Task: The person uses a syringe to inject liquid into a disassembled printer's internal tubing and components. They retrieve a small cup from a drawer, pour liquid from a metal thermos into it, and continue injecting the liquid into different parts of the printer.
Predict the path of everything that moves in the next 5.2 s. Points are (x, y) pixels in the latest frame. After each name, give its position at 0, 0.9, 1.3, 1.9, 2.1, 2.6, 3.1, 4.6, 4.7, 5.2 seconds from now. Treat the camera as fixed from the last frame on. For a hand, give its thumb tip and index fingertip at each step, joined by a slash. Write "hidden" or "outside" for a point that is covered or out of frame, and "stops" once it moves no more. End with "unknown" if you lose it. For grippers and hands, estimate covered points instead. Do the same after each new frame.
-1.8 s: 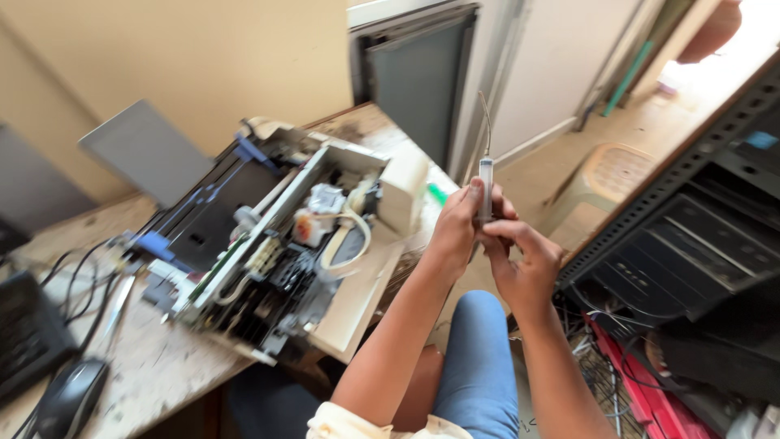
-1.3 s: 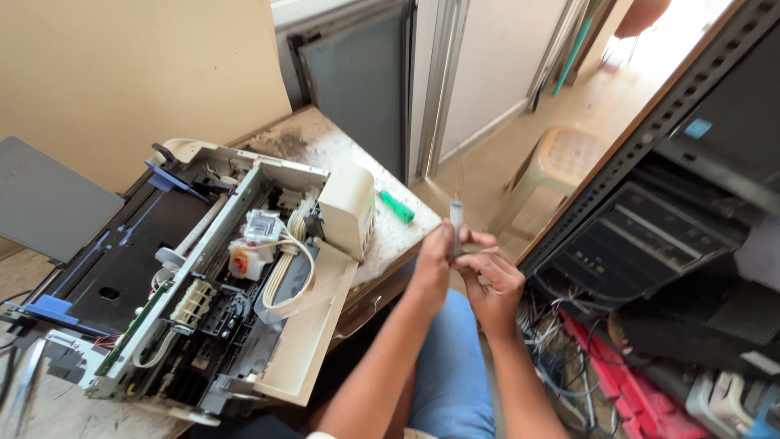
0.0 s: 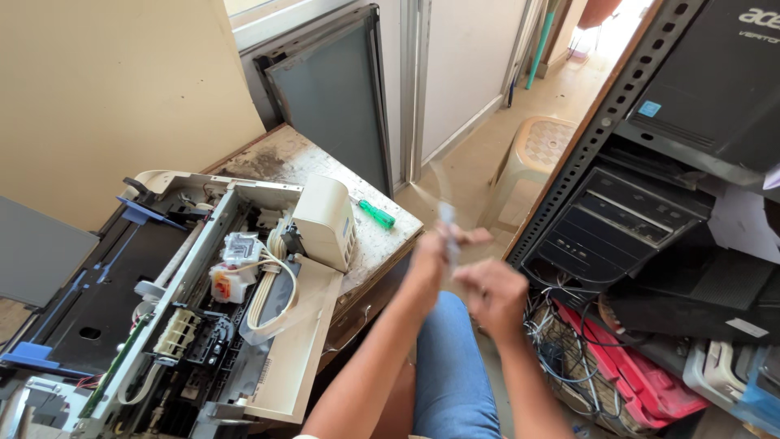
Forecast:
clear plastic syringe with tube: (448, 234) (544, 170) (468, 171) (463, 219) (423, 263) (436, 242) (428, 242) (295, 365) (302, 352) (268, 328)
left hand: (444, 223)/(460, 236) (420, 283)/(424, 277) (397, 317)/(403, 316) (399, 300)/(408, 290) (422, 263)/(436, 265) (426, 233)/(442, 253) (420, 233)/(441, 258) (278, 371)/(325, 381) (289, 361)/(325, 374) (242, 341)/(281, 323)
right hand: (460, 272)/(458, 271) (520, 189)/(503, 188) (470, 177)/(465, 179) (456, 230)/(470, 216) (426, 274)/(439, 280) (447, 303)/(456, 302) (443, 299)/(452, 301) (313, 330)/(329, 307) (317, 328)/(332, 307) (305, 337)/(316, 318)

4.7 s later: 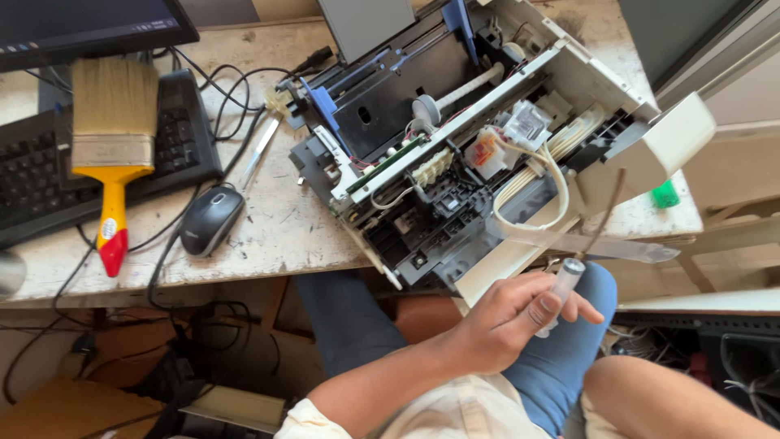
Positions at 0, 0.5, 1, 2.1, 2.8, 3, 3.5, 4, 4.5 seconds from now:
clear plastic syringe with tube: (561, 293) (535, 242) (534, 249) (496, 282) (389, 154) (375, 162) (373, 165) (369, 161) (367, 160)
left hand: (555, 294)/(559, 325) (525, 241)/(564, 252) (514, 239)/(547, 253) (504, 383)/(517, 268) (402, 155)/(395, 144) (389, 164)/(388, 133) (386, 169)/(385, 139) stops
right hand: (577, 278)/(609, 273) (550, 274)/(577, 267) (545, 317)/(564, 317) (491, 173)/(470, 160) (444, 193)/(426, 176) (443, 191)/(432, 178) (444, 193)/(434, 182) (440, 195)/(438, 178) (432, 198)/(437, 181)

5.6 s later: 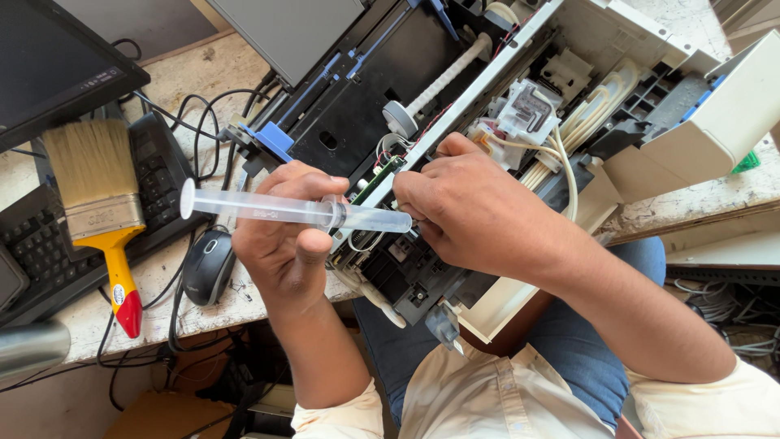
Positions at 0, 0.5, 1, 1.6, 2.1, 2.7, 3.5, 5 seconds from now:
clear plastic syringe with tube: (323, 215) (322, 215) (328, 207) (322, 216) (327, 216) (331, 214) (316, 216) (517, 170)
left hand: (326, 253)/(333, 180) (325, 253)/(333, 182) (335, 241)/(338, 175) (325, 251)/(331, 184) (340, 253)/(339, 181) (346, 249)/(341, 181) (322, 251)/(321, 183) (239, 274)/(272, 243)
right hand: (424, 221)/(418, 212) (425, 222)/(421, 217) (431, 213)/(416, 207) (444, 219)/(447, 227) (454, 219)/(440, 223) (446, 221)/(438, 226) (450, 222)/(433, 220) (667, 122)/(553, 212)

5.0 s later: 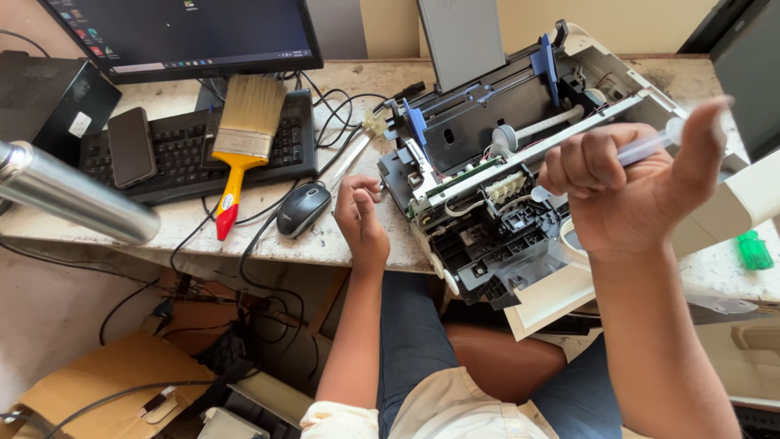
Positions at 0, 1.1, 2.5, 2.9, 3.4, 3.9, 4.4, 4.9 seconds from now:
clear plastic syringe with tube: (615, 159) (631, 156) (592, 172) (585, 164) (582, 183) (537, 174) (502, 184) (517, 182)
black printhead carriage: (518, 217) (518, 217) (518, 217) (518, 217) (516, 220) (495, 234) (463, 248) (470, 241)
left hand: (360, 193)/(378, 188) (355, 187)/(377, 187) (352, 185)/(378, 186) (367, 198)/(371, 190) (485, 220)/(504, 205) (474, 229)/(492, 216) (442, 256)/(443, 240) (455, 247)/(454, 234)
right hand: (727, 129)/(625, 203) (705, 116)/(653, 102) (619, 147)/(673, 87) (608, 137)/(654, 90) (532, 199)/(542, 182) (506, 208)/(510, 202) (482, 211)/(487, 221) (490, 218)/(489, 207)

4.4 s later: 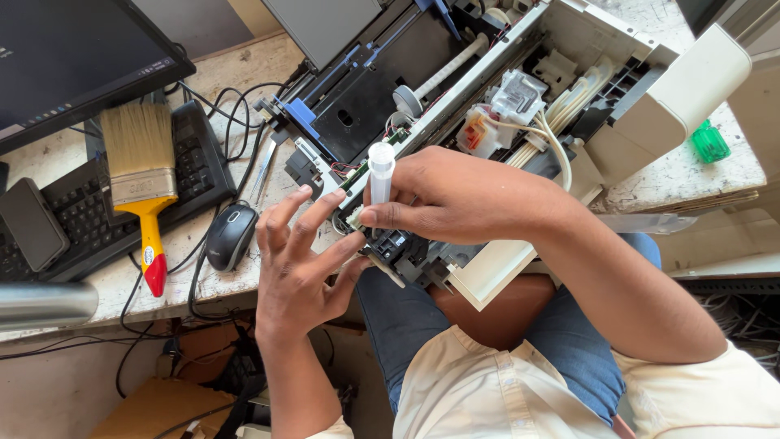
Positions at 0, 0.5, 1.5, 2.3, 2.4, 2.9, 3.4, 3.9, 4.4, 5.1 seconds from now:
clear plastic syringe with tube: (381, 174) (394, 167) (441, 216) (448, 222) (449, 225) (464, 232) (595, 145) (511, 135) (525, 138) (377, 95)
black printhead carriage: (386, 243) (389, 234) (417, 207) (427, 202) stops
left hand: (365, 260)/(359, 243) (374, 247)/(367, 234) (397, 223)/(382, 199) (397, 217)/(395, 199) (391, 213)/(397, 201) (393, 209)/(396, 197) (405, 207)/(396, 194) (514, 164)/(489, 124) (512, 183)/(500, 140) (437, 160)/(438, 138)
right hand: (361, 218)/(385, 217) (375, 221)/(378, 203) (416, 197)/(430, 185) (421, 202)/(433, 184) (421, 202)/(431, 186) (431, 181)/(420, 172) (454, 180)/(494, 154) (455, 193)/(453, 144) (549, 108)/(556, 85) (454, 167)/(452, 136)

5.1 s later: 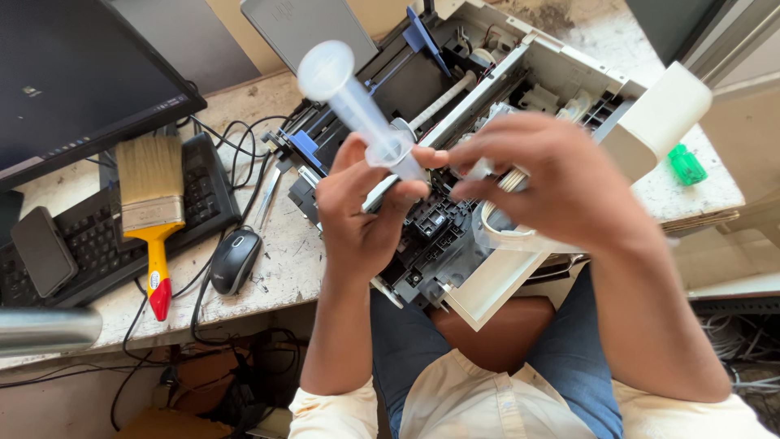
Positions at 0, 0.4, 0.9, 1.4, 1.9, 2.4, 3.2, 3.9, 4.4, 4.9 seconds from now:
clear plastic syringe with tube: (375, 132) (393, 170) (387, 170) (387, 174) (385, 165) (380, 162) (384, 154) (384, 146) (398, 147) (397, 139)
left hand: (431, 187)/(433, 166) (432, 191)/(420, 162) (431, 186)/(417, 162) (438, 187)/(424, 160) (436, 182)/(423, 162) (438, 182)/(424, 163) (441, 178)/(421, 153) (434, 178)/(420, 159) (436, 179)/(421, 157) (433, 182)/(418, 164)
right hand: (449, 192)/(446, 164) (429, 204)/(417, 190) (429, 209)/(414, 194) (438, 206)/(421, 187) (435, 203)/(423, 184) (441, 202)/(427, 183) (433, 204)/(396, 172) (429, 199)/(415, 185) (437, 196)/(434, 199) (432, 204)/(437, 201)

